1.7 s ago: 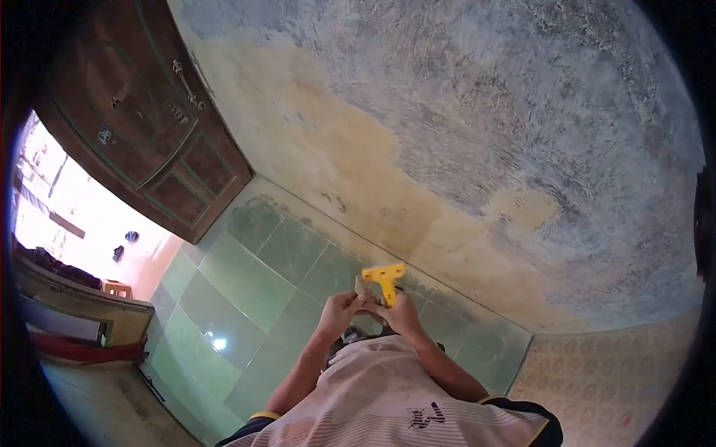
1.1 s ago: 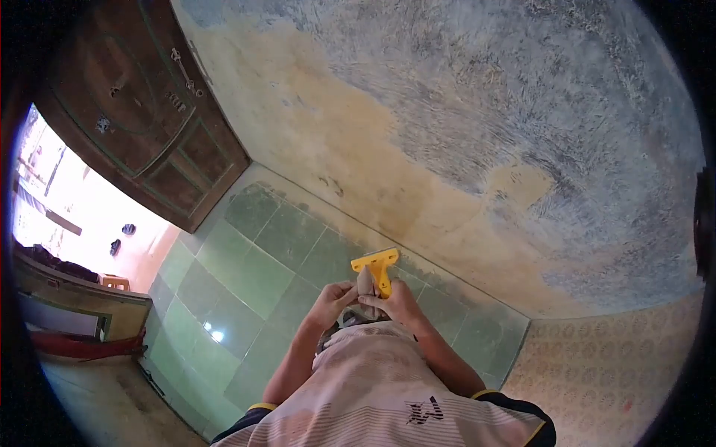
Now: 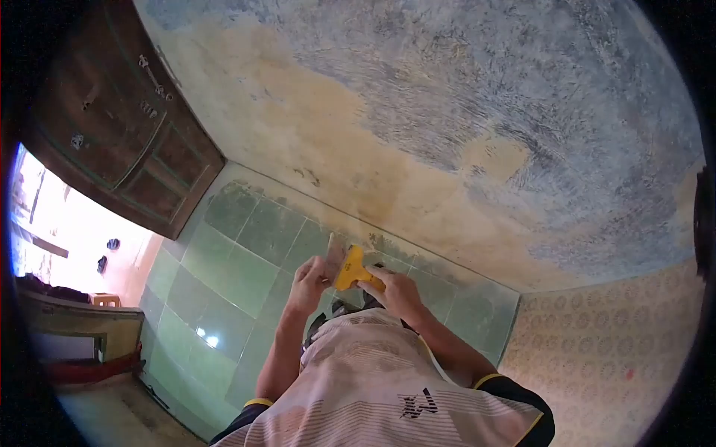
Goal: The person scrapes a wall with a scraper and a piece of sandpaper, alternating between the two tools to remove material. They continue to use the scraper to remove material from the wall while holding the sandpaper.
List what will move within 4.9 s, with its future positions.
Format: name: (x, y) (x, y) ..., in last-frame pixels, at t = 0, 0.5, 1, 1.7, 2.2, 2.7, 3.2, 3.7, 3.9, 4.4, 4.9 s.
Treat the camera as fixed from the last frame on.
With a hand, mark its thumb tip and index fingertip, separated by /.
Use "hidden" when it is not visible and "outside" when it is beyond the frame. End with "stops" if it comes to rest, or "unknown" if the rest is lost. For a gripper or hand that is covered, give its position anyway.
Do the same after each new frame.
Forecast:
yellow scraper: (356, 272) (345, 279) (414, 228) (371, 161) (373, 141) (400, 180) (403, 181) (396, 172) (385, 156) (359, 93) (362, 92)
folded piece of sandpaper: (335, 255) (376, 270) (320, 254) (345, 201) (320, 115) (327, 71) (302, 60) (315, 59) (352, 114) (333, 148) (367, 105)
left hand: (319, 258)/(326, 268) (364, 289)/(360, 277) (318, 271)/(316, 268) (350, 204)/(346, 210) (322, 122)/(319, 122) (334, 89)/(326, 76) (325, 75)/(319, 66) (327, 71)/(321, 64) (351, 129)/(351, 123) (342, 144)/(335, 147) (365, 114)/(354, 87)
right hand: (364, 284)/(369, 267) (361, 296)/(371, 291) (415, 240)/(411, 247) (381, 163)/(384, 168) (384, 147)/(382, 154) (406, 184)/(410, 189) (404, 185)/(410, 188) (401, 176)/(405, 183) (392, 161)/(395, 167) (370, 95)/(360, 105) (376, 93)/(370, 100)

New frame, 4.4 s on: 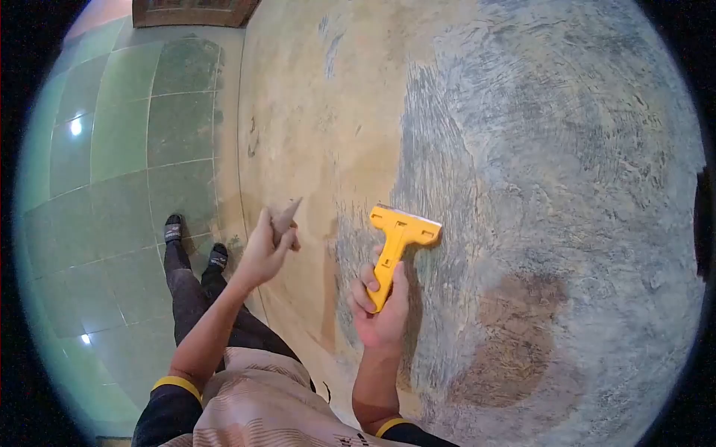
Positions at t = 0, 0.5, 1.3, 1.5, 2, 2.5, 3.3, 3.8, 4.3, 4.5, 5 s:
yellow scraper: (397, 240) (402, 244) (410, 224) (412, 214) (415, 211) (416, 221) (421, 211) (422, 177) (426, 224) (427, 171) (427, 155)
folded piece of sandpaper: (284, 217) (382, 274) (396, 257) (395, 246) (403, 244) (404, 256) (408, 250) (407, 205) (405, 263) (414, 204) (412, 190)
left hand: (296, 232)/(287, 217) (363, 266)/(407, 239) (370, 258)/(417, 221) (371, 253)/(417, 207) (381, 246)/(424, 204) (377, 245)/(426, 210) (379, 243)/(428, 203) (392, 209)/(437, 179) (383, 267)/(421, 232) (391, 202)/(441, 161) (393, 184)/(436, 144)
right hand: (402, 265)/(377, 252) (409, 262)/(393, 268) (415, 248)/(408, 261) (416, 237)/(405, 250) (420, 233)/(415, 244) (420, 239)/(413, 233) (422, 229)/(418, 211) (416, 207)/(405, 185) (426, 244)/(423, 237) (432, 197)/(426, 192) (431, 183)/(423, 183)

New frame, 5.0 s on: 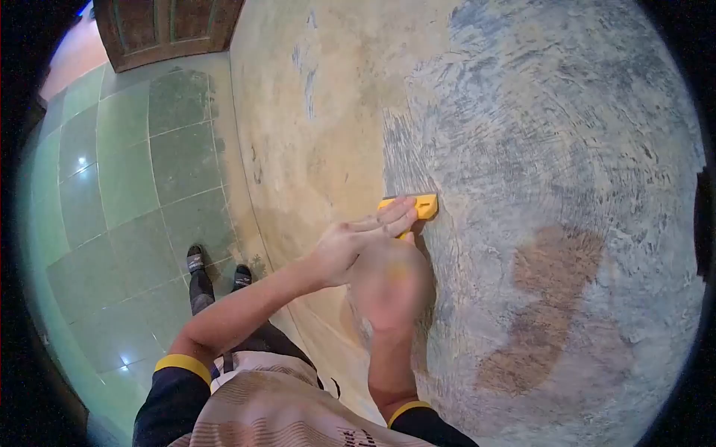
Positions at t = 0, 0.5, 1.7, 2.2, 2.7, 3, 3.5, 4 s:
yellow scraper: (407, 218) (410, 217) (397, 213) (382, 161) (390, 175) (384, 166) (373, 145) (378, 155)
folded piece of sandpaper: (395, 255) (393, 241) (380, 256) (360, 196) (356, 188) (354, 184) (350, 176) hidden
left hand: (378, 248)/(413, 210) (381, 249)/(413, 213) (365, 247)/(402, 215) (350, 202)/(385, 167) (353, 212)/(385, 176) (347, 207)/(382, 167) (339, 184)/(373, 147) (340, 195)/(379, 157)
right hand: (415, 240)/(403, 251) (411, 241)/(398, 251) (403, 225)/(387, 210) (387, 182)/(369, 162) (395, 194)/(382, 197) (388, 177)/(372, 177) (375, 169)/(357, 154) (381, 172)/(366, 175)

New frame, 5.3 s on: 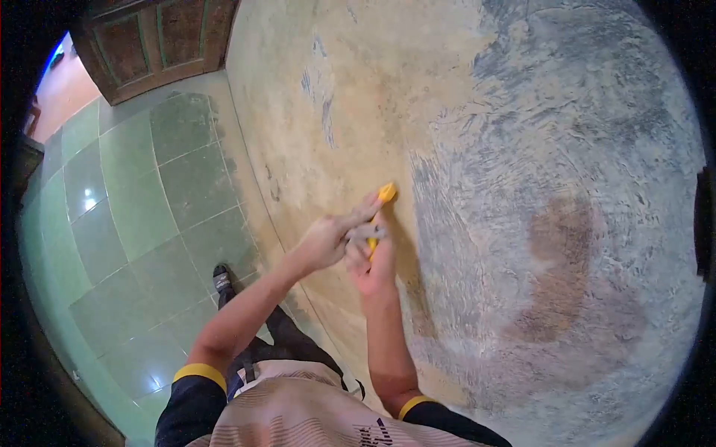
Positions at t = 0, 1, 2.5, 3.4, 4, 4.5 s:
yellow scraper: (379, 208) (363, 336) (387, 354) (416, 331) (440, 309) (440, 315)
folded piece of sandpaper: (367, 232) (362, 357) (460, 298) (326, 315) (412, 343) (411, 351)
left hand: (351, 238)/(375, 205) (346, 358)/(344, 350) (437, 320)/(464, 304) (334, 314)/(321, 309) (416, 326)/(440, 304) (408, 339)/(443, 316)
right hand: (380, 214)/(368, 229) (352, 363)/(354, 363) (377, 373)/(375, 375) (420, 339)/(403, 349) (443, 317)/(432, 332) (445, 319)/(434, 329)

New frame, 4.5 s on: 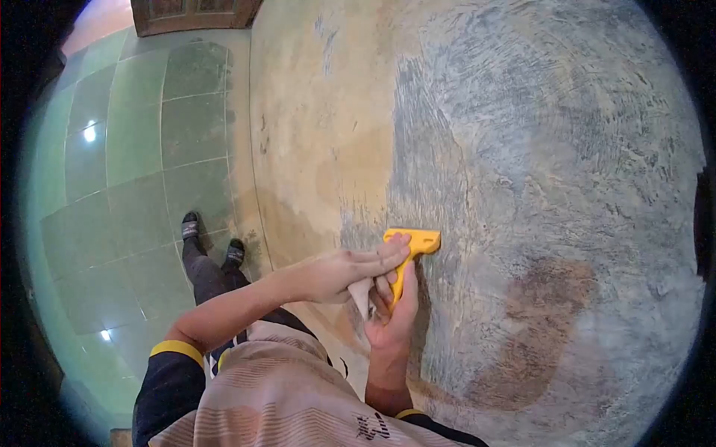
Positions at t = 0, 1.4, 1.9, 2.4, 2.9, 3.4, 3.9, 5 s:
yellow scraper: (408, 251) (404, 221) (403, 240) (404, 241) (406, 222) (419, 268) (416, 227) (409, 219)
folded piece of sandpaper: (361, 296) (370, 257) (355, 260) (353, 263) (352, 235) (375, 301) (364, 251) (361, 237)
left hand: (361, 283)/(412, 247) (363, 254)/(405, 220) (363, 256)/(400, 238) (367, 263)/(397, 236) (375, 256)/(399, 227) (383, 290)/(420, 265) (385, 258)/(417, 229) (378, 248)/(406, 224)
right hand: (414, 260)/(397, 268) (407, 239)/(385, 230) (409, 249)/(389, 253) (408, 248)/(383, 247) (410, 233)/(389, 244) (428, 273)/(403, 278) (417, 238)/(395, 228) (416, 237)/(389, 225)

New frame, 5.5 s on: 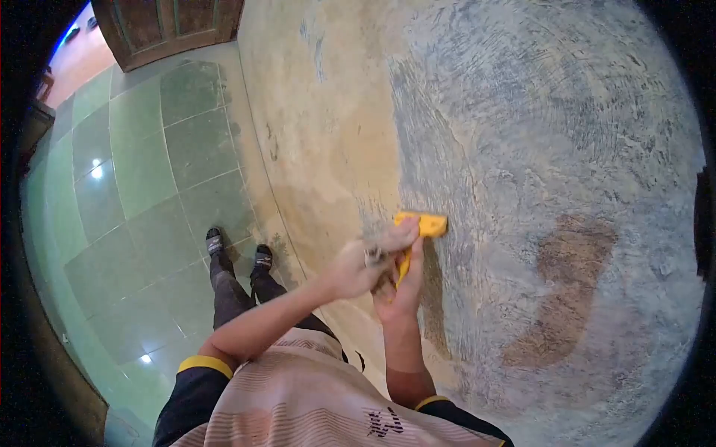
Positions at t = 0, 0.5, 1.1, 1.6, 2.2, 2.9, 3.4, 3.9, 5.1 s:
yellow scraper: (416, 235) (406, 222) (409, 229) (408, 231) (408, 229) (407, 232) (397, 216) (404, 326) (401, 313)
folded piece of sandpaper: (374, 255) (363, 240) (362, 246) (369, 257) (370, 255) (369, 248) (360, 218) (295, 326) (374, 327)
left hand: (388, 258)/(410, 233) (382, 246)/(398, 222) (392, 243)/(409, 220) (384, 244)/(405, 222) (381, 248)/(409, 226) (383, 244)/(411, 224) (377, 223)/(390, 212) (326, 308)/(336, 294) (371, 344)/(364, 336)
right hand: (420, 231)/(397, 219) (410, 226)/(389, 220) (415, 232)/(397, 214) (412, 239)/(387, 210) (411, 234)/(398, 217) (413, 247)/(406, 214) (398, 222)/(370, 224) (421, 333)/(370, 343) (374, 334)/(376, 321)

